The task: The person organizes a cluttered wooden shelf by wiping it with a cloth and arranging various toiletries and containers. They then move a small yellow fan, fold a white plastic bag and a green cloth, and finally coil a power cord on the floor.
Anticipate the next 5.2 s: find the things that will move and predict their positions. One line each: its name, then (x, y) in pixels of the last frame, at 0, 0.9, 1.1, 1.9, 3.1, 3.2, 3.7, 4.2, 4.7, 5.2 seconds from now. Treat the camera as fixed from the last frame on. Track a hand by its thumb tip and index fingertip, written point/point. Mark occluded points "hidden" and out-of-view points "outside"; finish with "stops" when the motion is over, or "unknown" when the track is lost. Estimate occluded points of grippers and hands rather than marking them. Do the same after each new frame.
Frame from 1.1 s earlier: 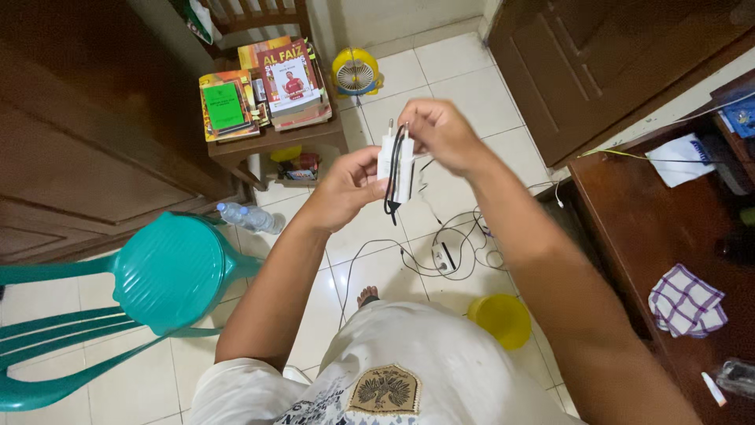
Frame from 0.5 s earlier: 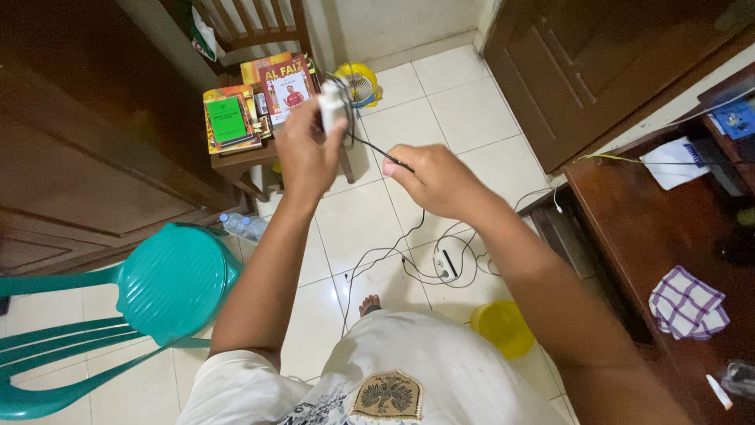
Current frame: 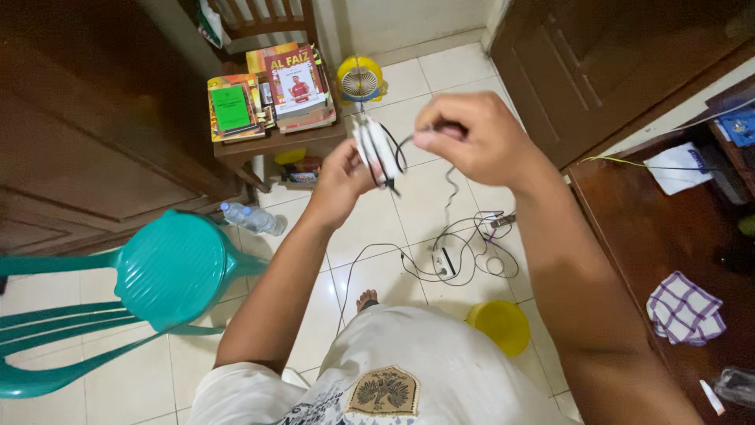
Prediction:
white charger with black cable: (376, 150) (421, 197) (408, 168) (418, 199) (419, 213) (421, 216) (395, 118) (436, 203) (418, 179) (420, 181)
left hand: (376, 165)/(377, 149) (410, 209)/(421, 184) (407, 181)/(412, 158) (403, 213)/(417, 195) (411, 224)/(421, 215) (410, 226)/(424, 217) (398, 136)/(400, 122) (429, 210)/(432, 196) (412, 190)/(420, 182) (413, 191)/(417, 183)
right hand: (420, 145)/(427, 141) (436, 146)/(440, 145) (423, 157)/(418, 167) (426, 146)/(436, 148) (444, 167)/(451, 168) (448, 166)/(456, 167) (432, 167)/(426, 186) (465, 201)/(471, 194) (476, 254)/(478, 248) (460, 277)/(470, 271)

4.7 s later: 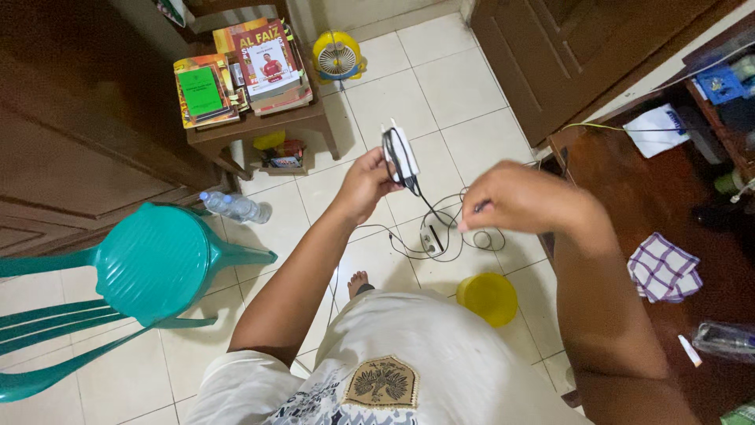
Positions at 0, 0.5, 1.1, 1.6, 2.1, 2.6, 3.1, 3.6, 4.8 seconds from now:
white charger with black cable: (400, 155) (402, 157) (442, 218) (437, 195) (389, 144) (437, 190) (478, 218) (550, 287) (712, 230)
left hand: (395, 166)/(403, 158) (396, 168)/(400, 159) (427, 224)/(434, 204) (438, 207)/(437, 154) (398, 154)/(381, 117) (431, 180)/(444, 151) (476, 232)/(489, 204) (548, 304)/(560, 276) (729, 233)/(710, 215)
right hand: (462, 228)/(464, 222) (446, 253)/(457, 246) (451, 196)/(459, 183) (439, 165)/(433, 160) (460, 205)/(442, 194) (449, 183)/(446, 168) (489, 206)/(501, 181) (565, 289)/(580, 281) (696, 258)/(717, 249)

